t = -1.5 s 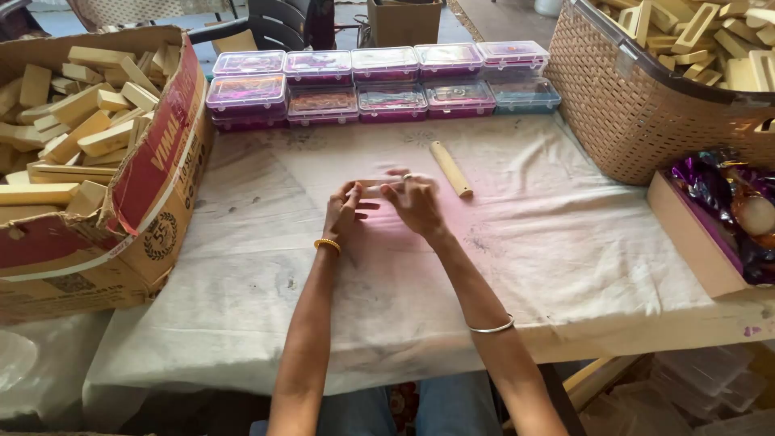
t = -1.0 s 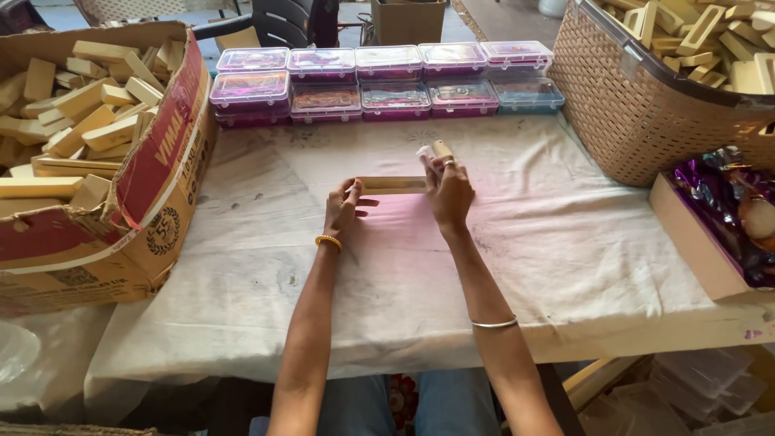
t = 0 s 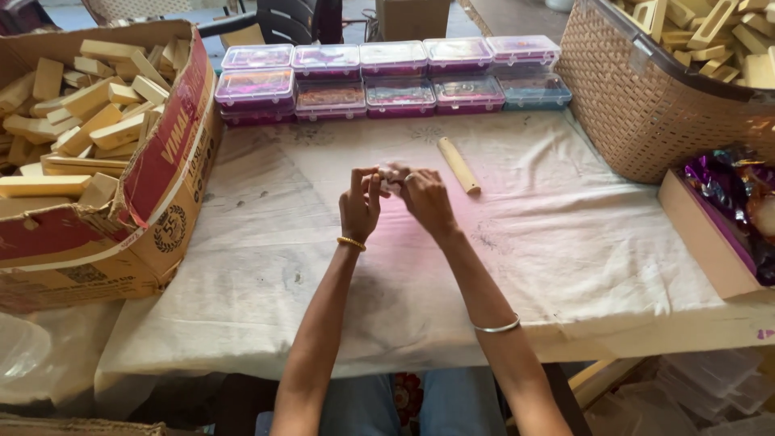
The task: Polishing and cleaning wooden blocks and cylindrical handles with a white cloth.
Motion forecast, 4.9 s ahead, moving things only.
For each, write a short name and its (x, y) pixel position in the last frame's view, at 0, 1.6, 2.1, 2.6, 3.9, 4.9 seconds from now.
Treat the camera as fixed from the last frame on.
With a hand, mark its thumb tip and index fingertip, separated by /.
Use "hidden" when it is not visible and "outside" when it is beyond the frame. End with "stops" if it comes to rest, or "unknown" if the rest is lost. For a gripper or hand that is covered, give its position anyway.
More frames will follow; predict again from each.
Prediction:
white cloth: (391, 176) (450, 242) (450, 242) (450, 242) (395, 178) (418, 159)
slotted wooden block: (390, 183) (463, 222) (463, 222) (463, 222) (401, 177) (400, 161)

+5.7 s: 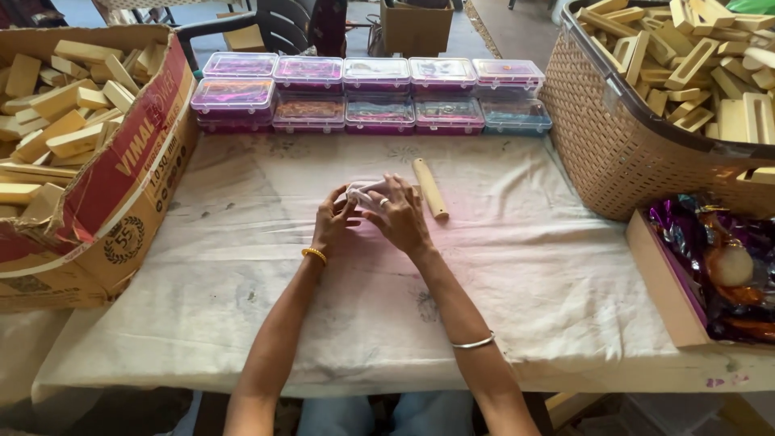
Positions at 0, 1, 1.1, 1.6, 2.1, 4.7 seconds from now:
white cloth: (367, 194) (369, 191) (394, 183) (407, 174) (382, 182) (396, 203)
left hand: (354, 197)/(350, 184) (353, 204)/(354, 182) (353, 202)/(352, 182) (352, 201)/(351, 181) (359, 199)/(357, 180) outside/(467, 365)
right hand: (365, 212)/(372, 192) (367, 203)/(373, 193) (383, 195)/(391, 189) (384, 198)/(396, 184) (390, 189)/(389, 180) (408, 210)/(406, 191)

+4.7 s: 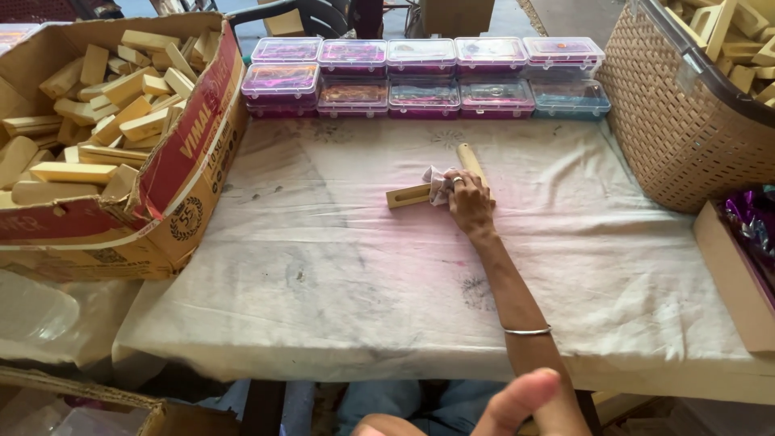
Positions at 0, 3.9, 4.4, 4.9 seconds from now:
left hand: (561, 425)/(527, 342) (428, 396)/(361, 349) (379, 173)/(378, 160) (396, 203)/(393, 182)
right hand: (450, 193)/(448, 174) (433, 197)/(432, 176) (431, 194)/(432, 176) (425, 193)/(434, 179)

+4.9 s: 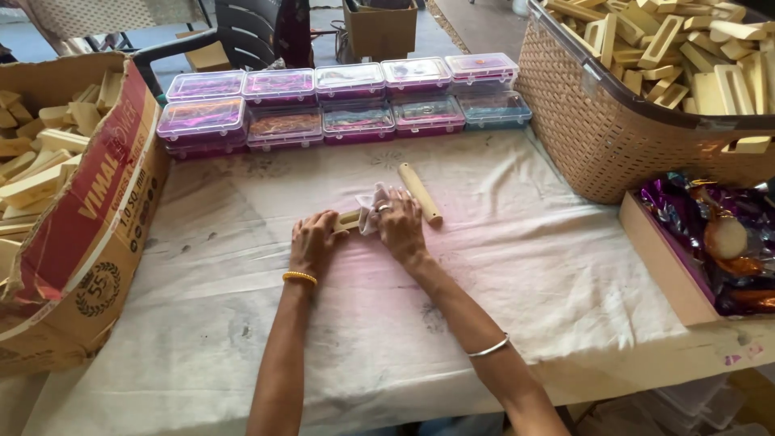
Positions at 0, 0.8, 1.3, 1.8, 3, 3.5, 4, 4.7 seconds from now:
white cloth: (373, 207) (389, 203) (393, 199) (362, 211) (360, 209) (351, 216) (360, 223) (373, 213)
left hand: (340, 231)/(335, 210) (349, 226)/(340, 205) (351, 227)/(344, 206) (346, 227)/(338, 203) (333, 220)/(332, 200) (343, 225)/(342, 211) (350, 232)/(348, 214) (332, 218)/(330, 212)
right hand: (367, 218)/(374, 203) (391, 210)/(399, 200) (400, 204)/(400, 198) (371, 213)/(365, 201) (372, 213)/(373, 201) (368, 218)/(359, 204) (372, 220)/(362, 205) (380, 212)/(380, 204)

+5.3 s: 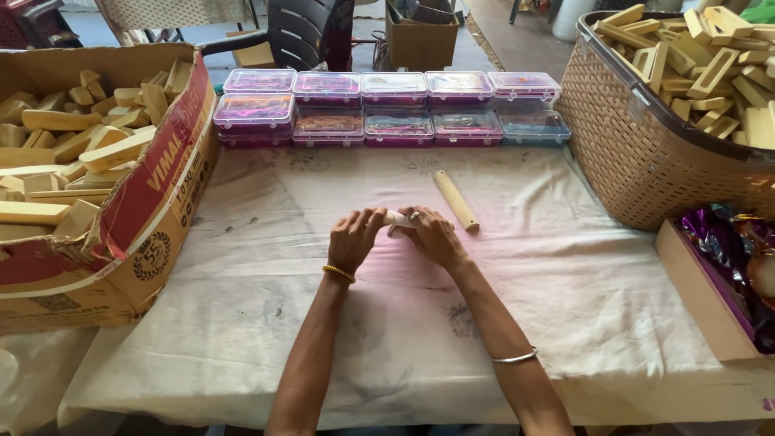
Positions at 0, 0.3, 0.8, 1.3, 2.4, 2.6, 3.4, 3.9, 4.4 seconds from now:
white cloth: (397, 222) (402, 223) (414, 228) (420, 220) (414, 225) (414, 226) (419, 205) (419, 212) (429, 219)
left hand: (378, 220)/(378, 210) (358, 211)/(355, 202) (391, 226)/(376, 223) (376, 208)/(373, 225) (356, 203)/(367, 220) (350, 204)/(366, 226) (366, 204)/(376, 218) (366, 208)/(373, 221) (381, 213)/(380, 219)
right hand: (396, 231)/(401, 212) (396, 233)/(406, 215) (419, 216)/(424, 212) (422, 213)/(427, 206) (402, 234)/(419, 211) (400, 237)/(418, 209) (425, 210)/(423, 187) (426, 205)/(421, 205) (431, 197)/(436, 200)

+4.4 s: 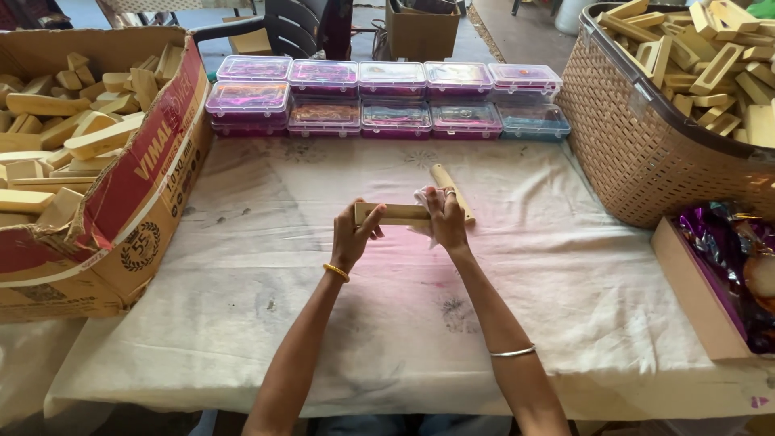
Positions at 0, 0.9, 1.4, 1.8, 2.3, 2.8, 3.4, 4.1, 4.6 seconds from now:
white cloth: (427, 211) (393, 207) (373, 207) (399, 203) (408, 199) (391, 208) (382, 207) (384, 203) (433, 197)
slotted wooden block: (392, 214) (390, 214) (401, 212) (399, 210) (397, 209) (400, 212) (406, 210) (414, 209) (412, 214)
left hand: (378, 205)/(378, 211) (362, 202)/(371, 209) (373, 205)/(376, 208) (374, 207)/(381, 208) (366, 201)/(377, 205) (371, 204)/(380, 212) (375, 208)/(381, 218) (380, 210)/(381, 221) (382, 211)/(384, 217)
right hand: (429, 189)/(434, 192) (399, 211)/(397, 201) (390, 214)/(383, 204) (407, 207)/(405, 198) (419, 204)/(419, 198) (403, 210)/(400, 201) (398, 209)/(393, 201) (400, 213)/(397, 203) (441, 200)/(435, 195)

